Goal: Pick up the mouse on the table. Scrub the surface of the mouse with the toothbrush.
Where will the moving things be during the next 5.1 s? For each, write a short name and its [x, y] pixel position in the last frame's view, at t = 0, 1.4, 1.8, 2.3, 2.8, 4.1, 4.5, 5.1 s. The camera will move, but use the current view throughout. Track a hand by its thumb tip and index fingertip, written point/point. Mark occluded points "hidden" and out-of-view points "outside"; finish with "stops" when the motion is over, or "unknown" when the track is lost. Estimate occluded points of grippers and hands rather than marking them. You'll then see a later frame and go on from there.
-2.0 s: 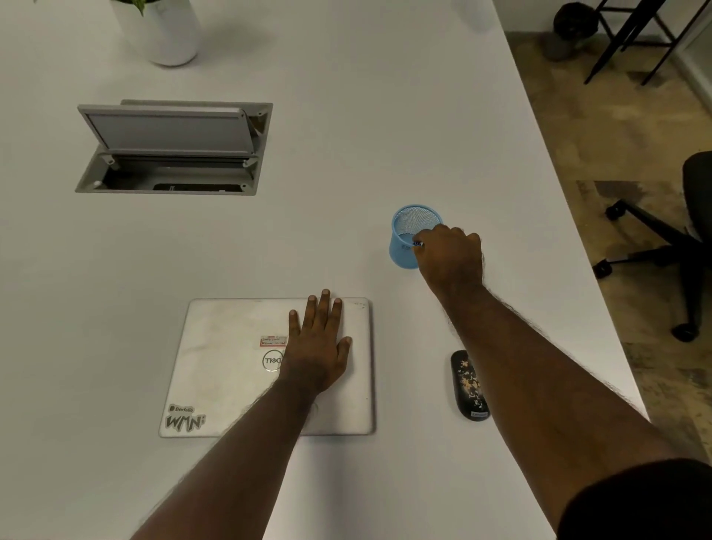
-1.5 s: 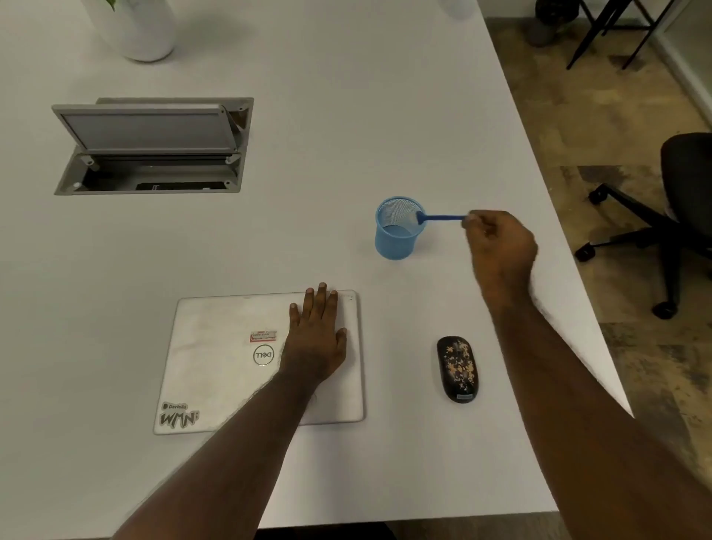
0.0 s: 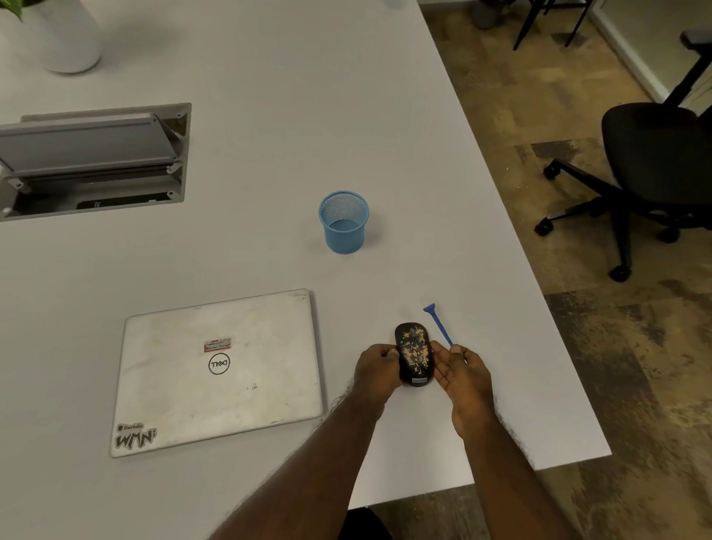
blue toothbrush: [441, 326] [541, 510] outside outside outside outside outside outside
black computer mouse: [414, 354] [446, 467] outside outside outside outside outside outside
left hand: [391, 353]/[400, 354] [425, 453]/[441, 452] [455, 533]/[480, 539] outside outside outside outside outside
right hand: [453, 351]/[447, 345] outside/[558, 534] outside outside outside outside outside outside

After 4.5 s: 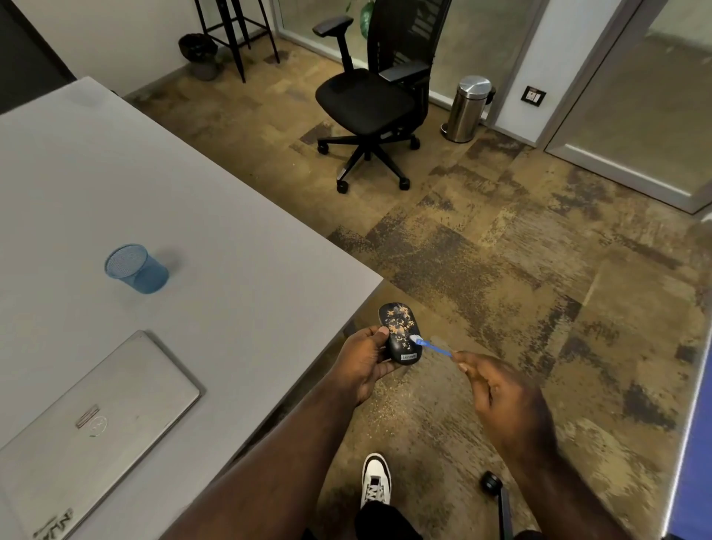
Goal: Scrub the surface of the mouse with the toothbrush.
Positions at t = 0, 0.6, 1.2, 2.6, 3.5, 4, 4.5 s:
blue toothbrush: [436, 349] [440, 356] [444, 349] [467, 336] [458, 338] [464, 330] [469, 322]
black computer mouse: [400, 333] [399, 328] [405, 328] [408, 334] [411, 342] [414, 348] [416, 347]
left hand: [385, 331]/[398, 333] [385, 326]/[396, 328] [391, 326]/[402, 329] [392, 332]/[403, 333] [395, 338]/[409, 339] stops
right hand: [469, 371]/[459, 354] [478, 367]/[469, 358] [480, 359]/[470, 350] [499, 353]/[491, 339] [492, 339]/[481, 332] [494, 327]/[485, 324] [501, 321]/[492, 317]

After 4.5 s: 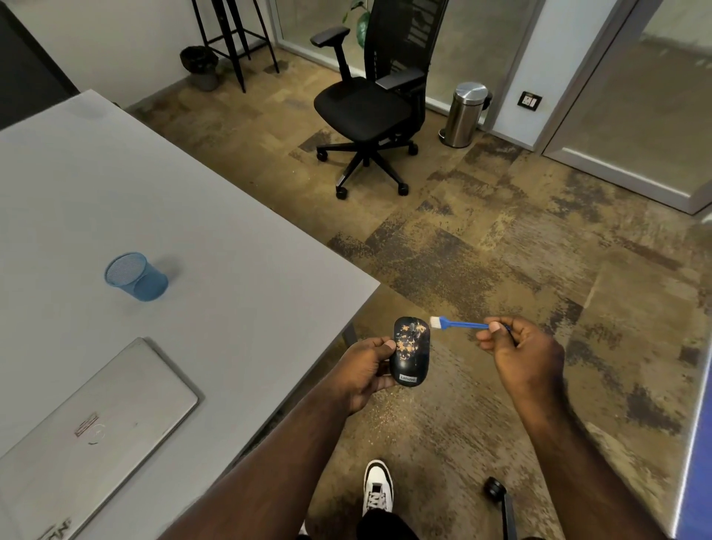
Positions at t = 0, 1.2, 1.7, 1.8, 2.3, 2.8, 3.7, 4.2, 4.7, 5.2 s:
blue toothbrush: [463, 325] [469, 323] [456, 316] [447, 323] [443, 333] [442, 348] [446, 354] [452, 331] stops
black computer mouse: [411, 351] [412, 352] [414, 354] [412, 352] [410, 350] [405, 342] [395, 324] [397, 323] [410, 333] [413, 338]
left hand: [391, 346]/[407, 346] [394, 347]/[408, 349] [394, 348]/[410, 349] [394, 347]/[409, 349] [392, 342]/[406, 346] [389, 336]/[403, 339] [380, 321]/[392, 322] [380, 321]/[393, 321] [392, 329]/[407, 329] [396, 327]/[412, 333]
right hand: [494, 324]/[485, 320] [497, 322]/[489, 322] [486, 319]/[477, 313] [477, 326]/[466, 318] [473, 337]/[460, 327] [474, 350]/[462, 342] [479, 364]/[466, 350] [488, 344]/[478, 330] [485, 327]/[477, 316] [490, 327]/[480, 318]

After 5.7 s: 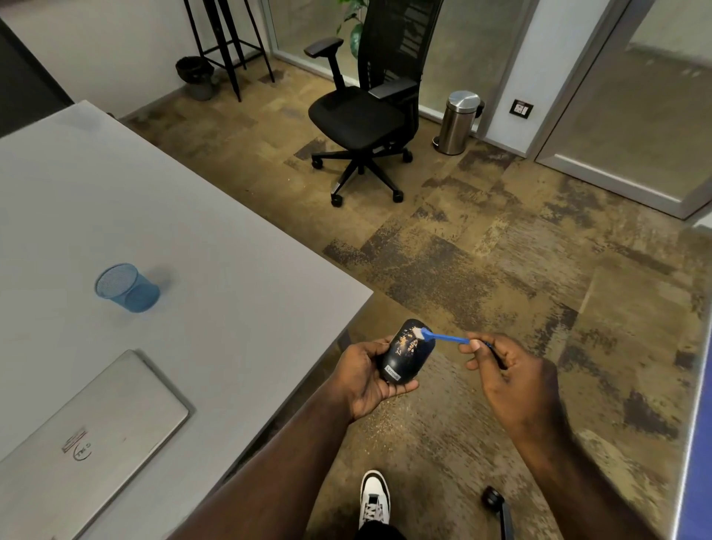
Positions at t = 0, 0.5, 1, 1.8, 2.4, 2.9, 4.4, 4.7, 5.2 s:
blue toothbrush: [446, 337] [444, 344] [457, 333] [456, 341] [444, 339] [443, 344] [430, 346] [448, 336] [432, 347]
right hand: [477, 345]/[467, 333] [474, 352]/[463, 341] [487, 340]/[477, 330] [484, 351]/[475, 341] [476, 347]/[467, 337] [477, 354]/[468, 342] [464, 348]/[453, 339] [478, 341]/[469, 330] [466, 346]/[454, 341]

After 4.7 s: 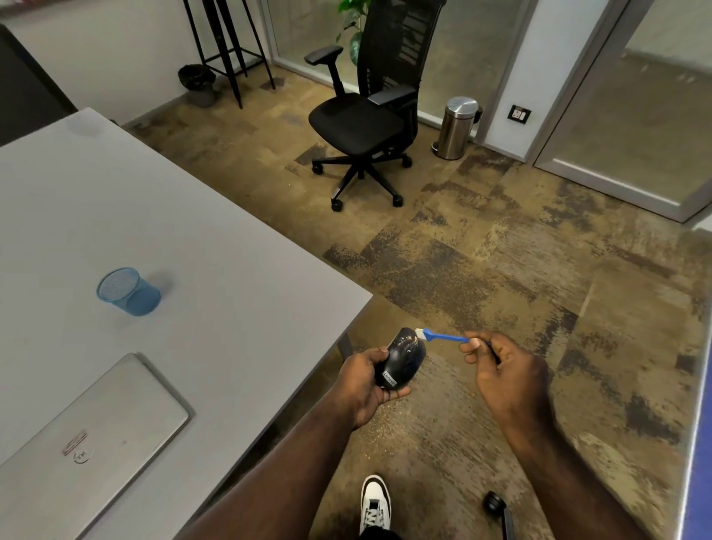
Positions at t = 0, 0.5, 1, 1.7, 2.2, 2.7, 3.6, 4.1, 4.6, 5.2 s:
blue toothbrush: [446, 337] [431, 348] [449, 333] [426, 351] [443, 330] [436, 334] [429, 345] [424, 354] [439, 346] [460, 337]
black computer mouse: [402, 359] [397, 354] [395, 354] [393, 351] [397, 356] [398, 359] [401, 358] [398, 356] [396, 355] [390, 350]
right hand: [476, 342]/[467, 331] [464, 347]/[452, 342] [475, 336]/[467, 328] [459, 363]/[447, 353] [473, 339]/[464, 328] [466, 336]/[455, 331] [461, 337]/[453, 337] [455, 348]/[447, 348] [469, 344]/[460, 341] [492, 341]/[482, 337]

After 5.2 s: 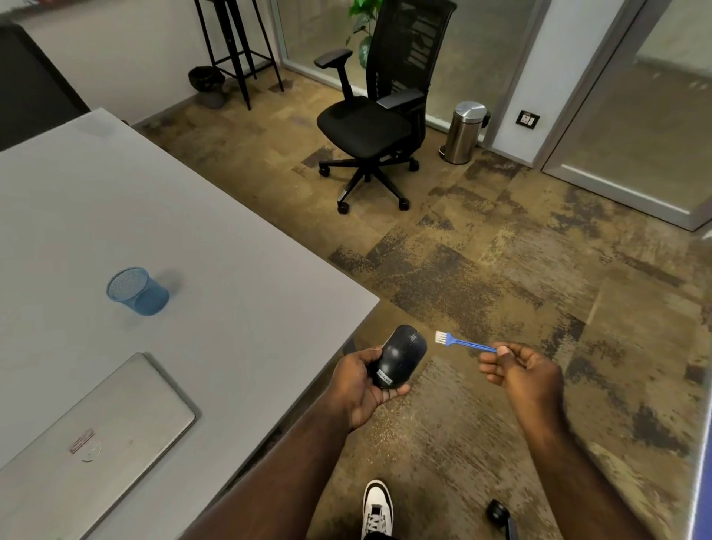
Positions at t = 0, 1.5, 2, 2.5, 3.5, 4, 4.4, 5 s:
blue toothbrush: [469, 344] [469, 337] [464, 337] [451, 345] [432, 349] [455, 331] [466, 329] [445, 339]
left hand: [381, 355]/[398, 353] [384, 358]/[402, 352] [385, 359]/[402, 353] [385, 356]/[403, 350] [386, 353]/[401, 343] [400, 353]/[412, 346] [406, 357]/[410, 345] [402, 357]/[407, 343]
right hand: [502, 349]/[492, 345] [499, 342]/[490, 336] [497, 342]/[488, 338] [482, 343]/[476, 340] [454, 354]/[442, 348] [478, 330]/[468, 323] [490, 326]/[481, 322] [475, 334]/[466, 332]

